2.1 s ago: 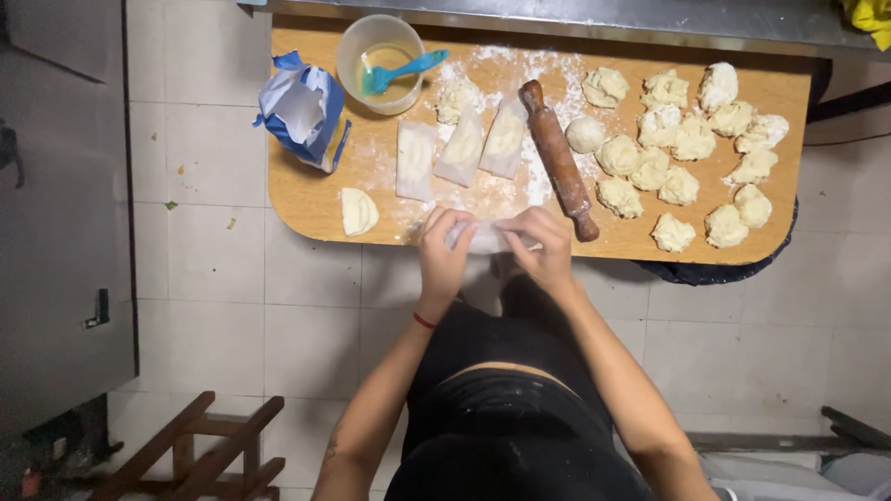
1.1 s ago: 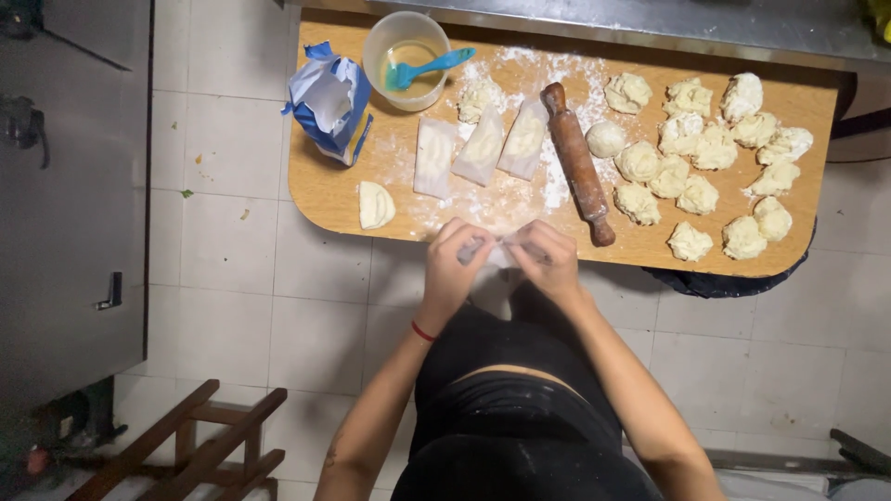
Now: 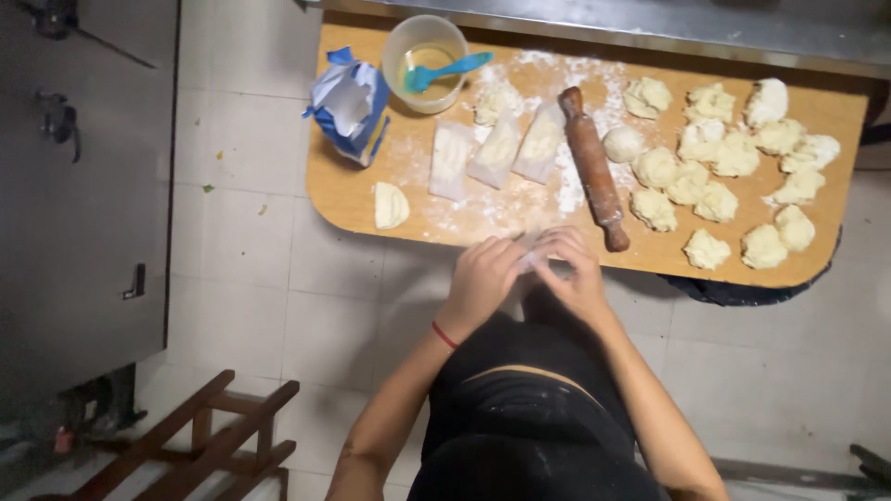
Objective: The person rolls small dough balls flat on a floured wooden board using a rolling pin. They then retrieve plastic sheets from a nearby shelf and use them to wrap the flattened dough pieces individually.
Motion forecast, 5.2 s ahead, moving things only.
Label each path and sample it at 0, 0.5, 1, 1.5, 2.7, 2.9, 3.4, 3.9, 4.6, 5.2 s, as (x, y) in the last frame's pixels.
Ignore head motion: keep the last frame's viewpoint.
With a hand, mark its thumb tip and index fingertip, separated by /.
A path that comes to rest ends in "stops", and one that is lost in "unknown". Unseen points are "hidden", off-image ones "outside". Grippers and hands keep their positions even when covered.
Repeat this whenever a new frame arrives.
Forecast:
translucent plastic sheet: (532, 256) (541, 243) (562, 246) (563, 261) (592, 232) (576, 250) (586, 242) (604, 243) (606, 228) (592, 246)
left hand: (525, 268)/(527, 254) (510, 233)/(511, 220) (574, 238)/(562, 227) (570, 238)/(568, 225) (581, 237)/(580, 227) (569, 223)/(570, 235) (591, 242)/(586, 248) (592, 249)/(587, 243) (593, 253)/(587, 247) (606, 276)/(600, 269)
right hand: (528, 261)/(534, 256) (594, 244)/(598, 240) (581, 237)/(593, 233) (591, 238)/(595, 243) (587, 235)/(603, 220) (586, 239)/(594, 235) (602, 247)/(605, 242) (593, 261)/(618, 244) (601, 280)/(613, 278) (605, 289)/(615, 276)

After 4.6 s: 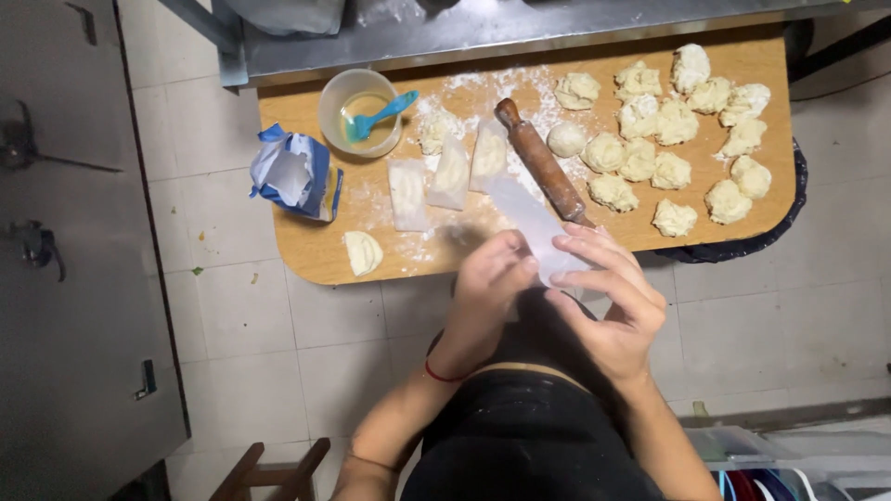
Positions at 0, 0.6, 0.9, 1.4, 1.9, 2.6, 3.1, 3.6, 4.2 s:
translucent plastic sheet: (539, 234) (532, 253) (532, 257) (539, 256) (554, 237) (467, 209) (460, 226) (392, 303) (379, 336)
translucent plastic sheet: hidden hidden hidden hidden (576, 249) (684, 129) (671, 133) stops
left hand: (536, 258)/(532, 252) (553, 278)/(548, 271) (558, 288)/(549, 283) (562, 290)/(556, 286) (540, 236)/(537, 237) (455, 247)/(447, 247) (430, 265)/(435, 261) (373, 326)/(337, 308) (360, 361)/(354, 334)
right hand: (541, 285)/(553, 281) (549, 293)/(557, 278) (555, 298)/(561, 284) (550, 303)/(564, 285) (600, 215)/(592, 220) (759, 119)/(769, 107) (489, 212)/(490, 205) (435, 271)/(438, 271) (361, 257)/(361, 241)

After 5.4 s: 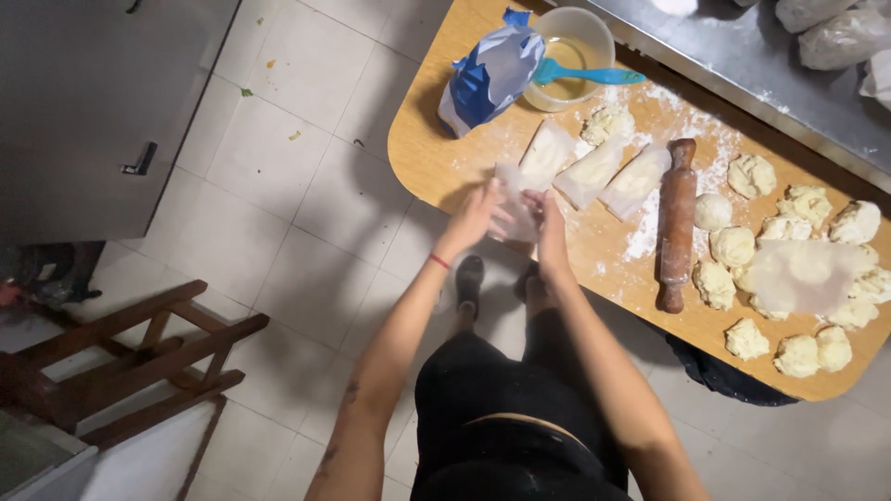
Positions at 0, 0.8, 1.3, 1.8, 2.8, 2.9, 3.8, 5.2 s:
wooden rolling pin: (677, 225) (677, 225) (677, 225) (677, 225) (688, 205) (702, 224) (649, 261) (608, 296)
folded half-moon dough piece: (510, 212) (527, 205) (543, 203) (497, 153) (497, 162) stops
smooth round dough piece: (713, 210) (713, 210) (713, 210) (702, 208) (639, 231) (637, 231) (656, 258) (656, 258)
translucent plastic sheet: (517, 203) (537, 199) (537, 195) (497, 152) (498, 163) stops
left hand: (496, 178)/(507, 188) (534, 199)/(517, 181) (545, 185)/(522, 188) (497, 165)/(495, 136) (637, 264)/(662, 244) (646, 243)/(664, 226) (656, 233)/(676, 194) (628, 266)/(645, 238)
right hand: (548, 192)/(524, 189) (560, 197)/(553, 204) (558, 224)/(564, 201) (691, 228)/(698, 191) (668, 246)/(702, 232) (678, 260)/(710, 248) (668, 262)/(700, 239) (632, 322)/(646, 305)

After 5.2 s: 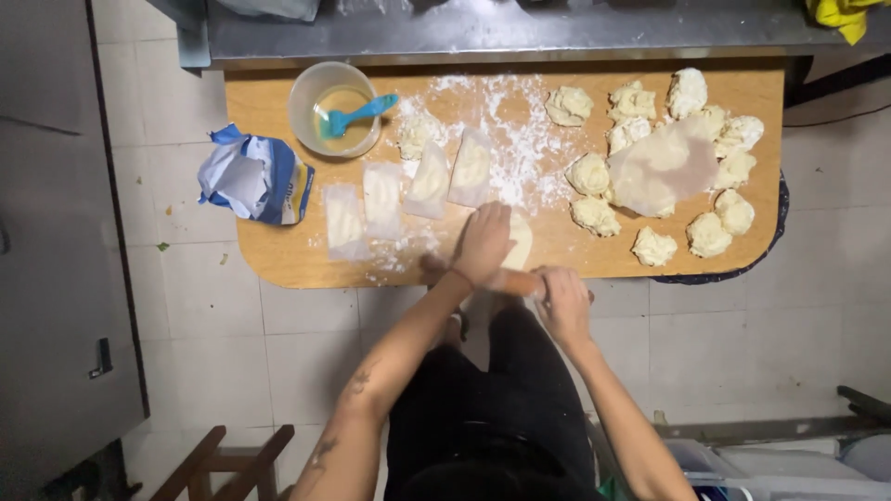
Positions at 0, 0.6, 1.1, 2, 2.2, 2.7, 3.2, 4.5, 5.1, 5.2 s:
wooden rolling pin: (507, 281) (506, 284) (514, 260) (539, 249) (553, 212) stops
blue silicone pastry brush: (358, 114) (358, 114) (358, 114) (358, 114) (358, 114) (358, 114) (381, 108) (428, 127) (359, 123) (359, 123)
smooth round dough piece: (514, 242) (514, 242) (514, 242) (514, 242) (504, 248) (492, 268) (445, 259) (408, 242) (445, 240) (448, 235)
left hand: (512, 245)/(508, 215) (509, 264)/(505, 246) (498, 260)/(492, 218) (474, 276)/(479, 251) (505, 219)/(508, 196) (501, 261)/(505, 233) (451, 245)/(442, 244) (426, 243)/(419, 240) (450, 238)/(441, 221) (449, 233)/(440, 219)
right hand: (536, 295)/(535, 276) (544, 297)/(541, 280) (545, 302)/(549, 261) (548, 289)/(566, 267) (550, 252)/(575, 225) (390, 130)/(396, 86) (367, 94)/(370, 90) (451, 116)/(456, 109) (625, 216)/(645, 188) (637, 218)/(654, 198)

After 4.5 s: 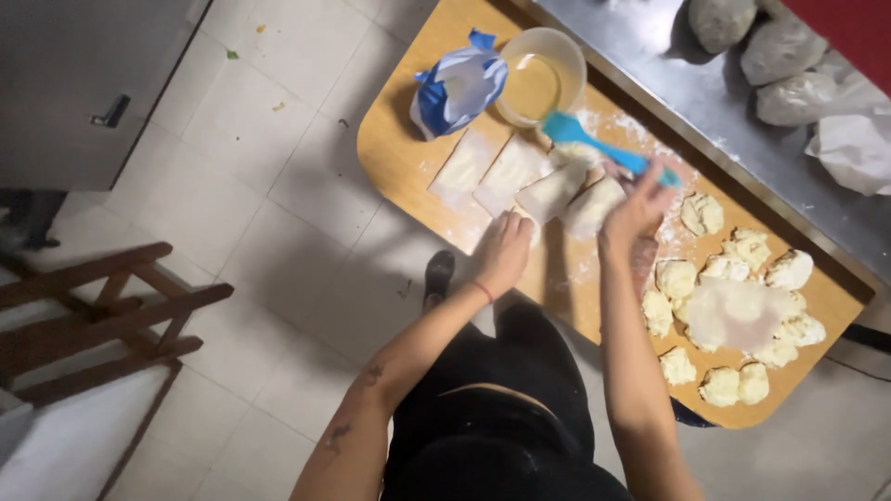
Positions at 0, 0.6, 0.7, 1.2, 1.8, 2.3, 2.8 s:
blue silicone pastry brush: (610, 150) (550, 102) stops
smooth round dough piece: (523, 228) (539, 245) (547, 244) (562, 227) (568, 228) (513, 235) (521, 246)
translucent plastic sheet: (735, 315) (734, 315) (727, 322) (533, 258) (479, 233) (518, 247) (522, 256)
left hand: (530, 238)/(527, 231) (540, 246)/(543, 227) (544, 242)/(546, 225) (543, 255)/(531, 248) (470, 232)/(466, 208) (530, 256)/(531, 254) (516, 253)/(513, 236)
right hand: (657, 162)/(662, 158) (690, 331)/(727, 323) (693, 339)/(721, 334) (541, 269)/(536, 273) (573, 231)/(586, 225) (560, 258)/(543, 252) (545, 280)/(544, 273)

